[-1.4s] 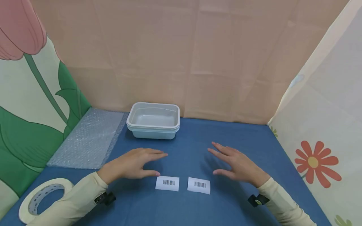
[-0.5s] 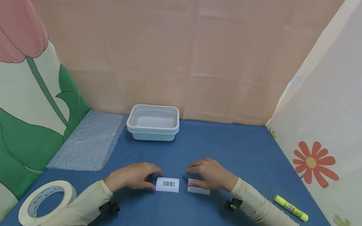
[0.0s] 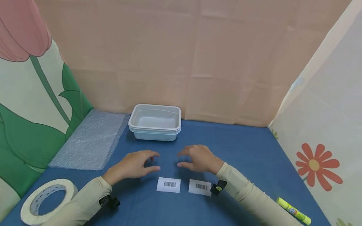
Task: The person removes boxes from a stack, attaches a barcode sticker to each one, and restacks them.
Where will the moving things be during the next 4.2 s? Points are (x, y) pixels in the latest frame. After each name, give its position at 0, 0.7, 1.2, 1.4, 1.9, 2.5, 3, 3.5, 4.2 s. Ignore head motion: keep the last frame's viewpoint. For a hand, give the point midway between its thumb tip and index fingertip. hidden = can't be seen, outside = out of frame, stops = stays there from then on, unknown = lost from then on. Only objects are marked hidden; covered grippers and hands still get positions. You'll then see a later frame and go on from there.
light gray plastic box: (156, 117) (156, 117) (156, 117) (156, 117) (155, 118) (155, 117) (155, 118) (155, 108) (194, 107)
left hand: (157, 163) (129, 129) (131, 126) (131, 125) (132, 125) (133, 125) (133, 126) (132, 124) (130, 125)
right hand: (175, 161) (174, 136) (173, 131) (172, 131) (171, 131) (170, 132) (169, 129) (174, 121) (212, 120)

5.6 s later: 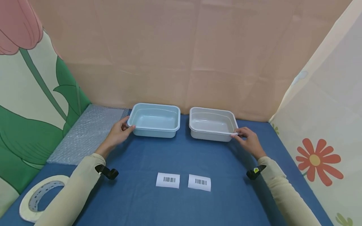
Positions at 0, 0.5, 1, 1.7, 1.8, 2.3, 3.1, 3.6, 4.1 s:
white barcode sticker: (168, 180) (168, 180) (168, 180) (167, 180) (166, 181) (165, 183) (170, 162) (170, 162) (169, 165)
left hand: (129, 120) (130, 120) (120, 119) (162, 182) (161, 182) (159, 186) (165, 164) (165, 162) (162, 168)
right hand: (230, 135) (229, 135) (230, 131) (168, 181) (166, 183) (167, 185) (172, 162) (166, 155) (164, 157)

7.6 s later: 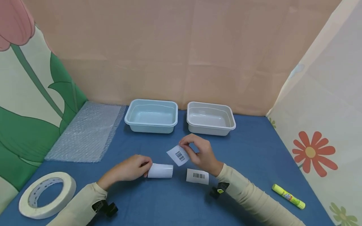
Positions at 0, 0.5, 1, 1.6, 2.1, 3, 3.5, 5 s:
white barcode sticker: (179, 155) (176, 148) (172, 149) (160, 139) (152, 134) (151, 132) stops
blank sticker backing paper: (160, 171) (158, 187) stops
left hand: (148, 170) (158, 158) (162, 145) (150, 137) (142, 132) (142, 131) (141, 130) (139, 133)
right hand: (179, 146) (175, 145) (171, 148) (166, 139) (158, 138) (155, 138) stops

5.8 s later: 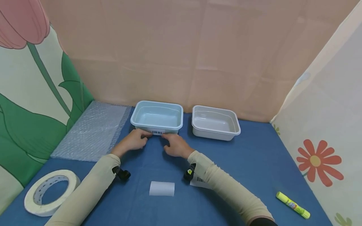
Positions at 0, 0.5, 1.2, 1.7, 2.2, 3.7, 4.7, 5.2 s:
white barcode sticker: (200, 182) (200, 182) (200, 182) (200, 182) (200, 182) (203, 171) (199, 165) (197, 167)
left hand: (148, 136) (144, 136) (143, 135) (143, 134) (141, 132) (193, 168) (194, 161) (193, 162)
right hand: (161, 140) (162, 140) (157, 137) (157, 137) (162, 136) (195, 170) (194, 160) (192, 161)

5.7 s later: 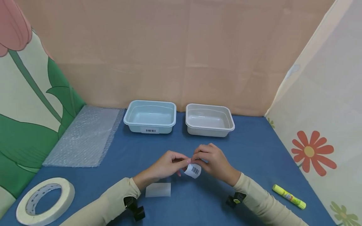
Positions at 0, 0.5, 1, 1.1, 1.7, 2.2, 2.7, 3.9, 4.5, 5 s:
white barcode sticker: (193, 170) (199, 172) (216, 147) (217, 148) (208, 165) (209, 146) (210, 138) (209, 135) stops
left hand: (189, 163) (193, 164) (188, 178) (190, 179) (199, 161) (197, 146) (201, 139) (202, 134) stops
right hand: (189, 162) (193, 164) (223, 142) (222, 142) (203, 156) (213, 144) (213, 137) (212, 137) (212, 140) (215, 137)

